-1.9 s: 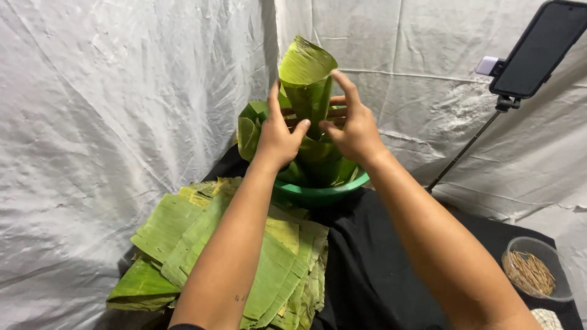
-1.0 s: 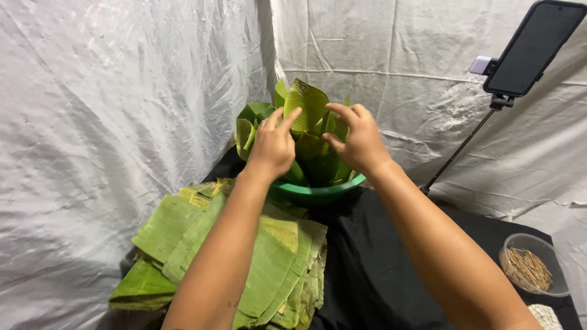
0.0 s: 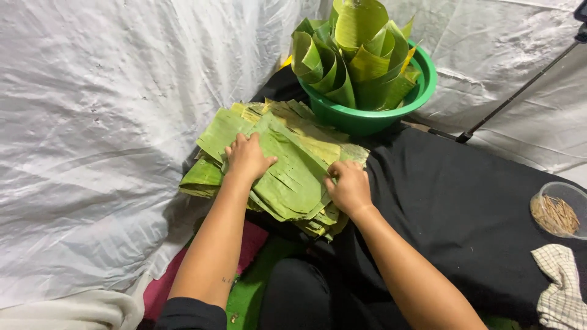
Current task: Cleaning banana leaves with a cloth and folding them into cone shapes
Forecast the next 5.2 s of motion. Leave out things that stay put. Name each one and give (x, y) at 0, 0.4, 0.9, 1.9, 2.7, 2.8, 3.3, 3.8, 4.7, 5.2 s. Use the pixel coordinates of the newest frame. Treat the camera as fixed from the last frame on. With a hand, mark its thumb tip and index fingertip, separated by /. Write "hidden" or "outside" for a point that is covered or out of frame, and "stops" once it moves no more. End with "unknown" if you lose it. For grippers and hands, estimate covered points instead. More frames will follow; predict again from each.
small flat banana leaf piece with splits: (292, 171) (375, 177) (466, 237) (457, 234) (463, 233) (464, 233) (483, 238) (471, 238) (471, 240) (494, 247)
white checked cloth: (560, 287) (560, 287) (560, 287) (483, 212) (471, 232) (477, 232) (413, 214) (493, 237) (451, 222) (431, 213)
left hand: (275, 159)/(255, 137) (332, 153)/(322, 149) (416, 211)/(409, 210) (414, 228)/(411, 214) (417, 232)/(412, 215) stops
right hand: (325, 181)/(330, 177) (417, 172)/(419, 168) (489, 239)/(512, 217) (503, 228)/(505, 207) (480, 232)/(485, 219) (494, 231)/(496, 221) (422, 217)/(422, 204) (518, 240)/(517, 231) (461, 228)/(461, 216) (453, 220)/(449, 203)

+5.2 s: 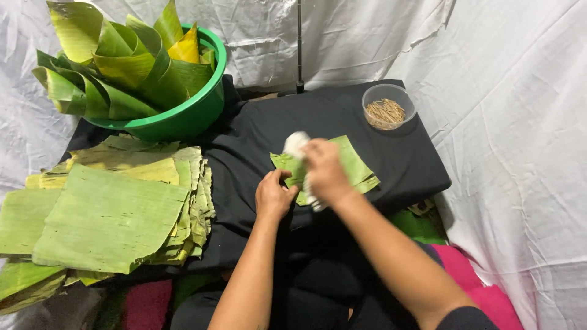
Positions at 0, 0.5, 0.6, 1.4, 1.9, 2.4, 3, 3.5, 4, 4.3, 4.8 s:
small flat banana leaf piece with splits: (339, 168) (318, 171) (318, 170) (319, 171) (321, 174) (315, 172) (344, 169) (321, 174) (340, 167) (343, 167) (324, 172)
white checked cloth: (304, 165) (335, 161) (350, 159) (324, 163) (343, 146) (316, 166) (300, 163) (335, 158) (297, 163) (314, 167) (369, 150)
right hand: (311, 163)/(299, 150) (339, 163)/(332, 150) (352, 159)/(346, 146) (330, 165)/(321, 152) (355, 146)/(341, 129) (323, 171)/(313, 156) (313, 167)/(297, 148) (339, 161)/(332, 147) (305, 159)/(295, 150) (317, 169)/(312, 156) (377, 144)/(373, 130)

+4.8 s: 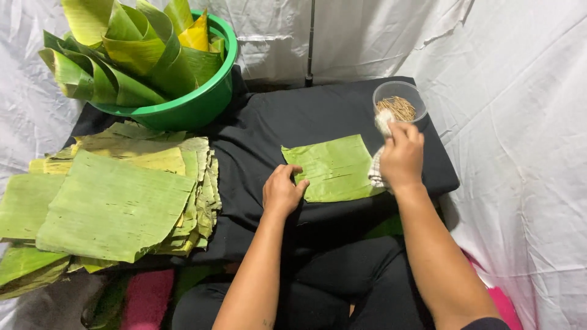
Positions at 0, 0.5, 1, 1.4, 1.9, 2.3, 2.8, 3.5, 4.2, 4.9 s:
small flat banana leaf piece with splits: (334, 169) (347, 165) (329, 168) (345, 167) (323, 170) (338, 159) (325, 169) (301, 170) (290, 170) (318, 172)
white checked cloth: (382, 148) (308, 163) (375, 146) (305, 168) (353, 162) (327, 172) (296, 165) (331, 167) (329, 155) (280, 168)
left hand: (306, 184)/(299, 171) (305, 184)/(298, 172) (304, 183)/(296, 170) (302, 184)/(295, 172) (302, 183)/(294, 167) (317, 163)/(304, 149) (309, 168)/(305, 153) (336, 168)/(334, 151) (332, 154)/(331, 137) (282, 168)/(278, 152)
right hand: (389, 142)/(386, 128) (311, 167)/(305, 154) (382, 142)/(379, 128) (308, 172)/(300, 158) (351, 151)/(352, 138) (348, 162)/(348, 151) stops

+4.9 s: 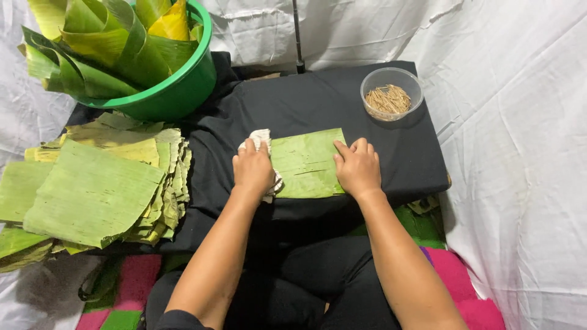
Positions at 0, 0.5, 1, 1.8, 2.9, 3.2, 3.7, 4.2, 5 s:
small flat banana leaf piece with splits: (304, 165) (283, 163) (310, 165) (304, 166) (280, 163) (322, 163) (310, 164) (314, 164) (283, 164)
white checked cloth: (262, 160) (314, 165) (276, 158) (259, 159) (316, 163) (306, 166) (281, 157) (297, 168) (315, 167)
left hand: (264, 161)/(262, 145) (319, 169)/(318, 151) (280, 155)/(277, 138) (262, 155)/(257, 140) (316, 161)/(319, 138) (309, 166)/(307, 148) (283, 153)/(281, 134) (299, 167)/(298, 149) (317, 166)/(317, 150)

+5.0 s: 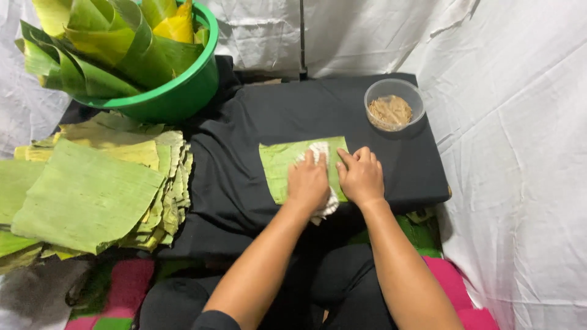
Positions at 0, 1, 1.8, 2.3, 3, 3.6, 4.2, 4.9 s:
small flat banana leaf piece with splits: (285, 170) (314, 136) (319, 169) (318, 170) (290, 173) (309, 175) (318, 172) (291, 174)
white checked cloth: (319, 174) (248, 178) (292, 177) (298, 174) (324, 175) (276, 166) (297, 174) (325, 180)
left hand: (321, 173)/(321, 157) (241, 166)/(238, 149) (291, 169)/(294, 149) (298, 168)/(298, 150) (328, 170)/(327, 152) (275, 163)/(272, 138) (296, 166)/(295, 147) (328, 176)/(326, 155)
right hand: (338, 166)/(340, 154) (361, 135)/(355, 129) (350, 157)/(347, 164) (348, 167)/(340, 154) stops

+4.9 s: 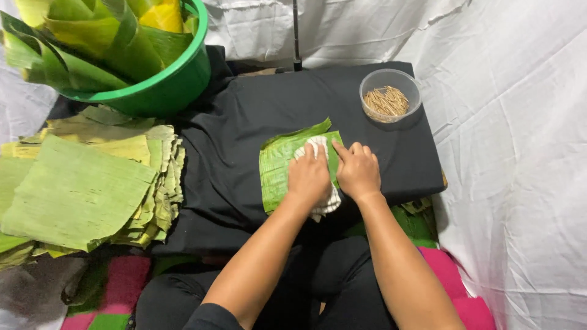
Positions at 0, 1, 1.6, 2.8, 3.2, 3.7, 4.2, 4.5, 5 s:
small flat banana leaf piece with splits: (284, 167) (283, 168) (304, 166) (289, 165) (302, 164) (285, 165) (303, 162) (287, 147) (326, 156)
white checked cloth: (319, 172) (321, 174) (274, 167) (328, 174) (272, 170) (321, 174) (269, 167) (314, 172) (296, 155)
left hand: (321, 168)/(319, 147) (323, 166)/(322, 146) (273, 158)/(270, 137) (338, 165)/(328, 149) (271, 161)/(268, 143) (319, 173)/(322, 147) (264, 153)/(262, 136) (313, 159)/(302, 138) (275, 157)/(272, 139)
right hand: (340, 158)/(334, 146) (340, 159)/(333, 147) (341, 158)/(333, 146) (340, 158)/(335, 147) (341, 158)/(335, 145) (342, 158)/(336, 146) (341, 157)/(336, 144) (344, 157)/(337, 146) (282, 176)/(286, 153)

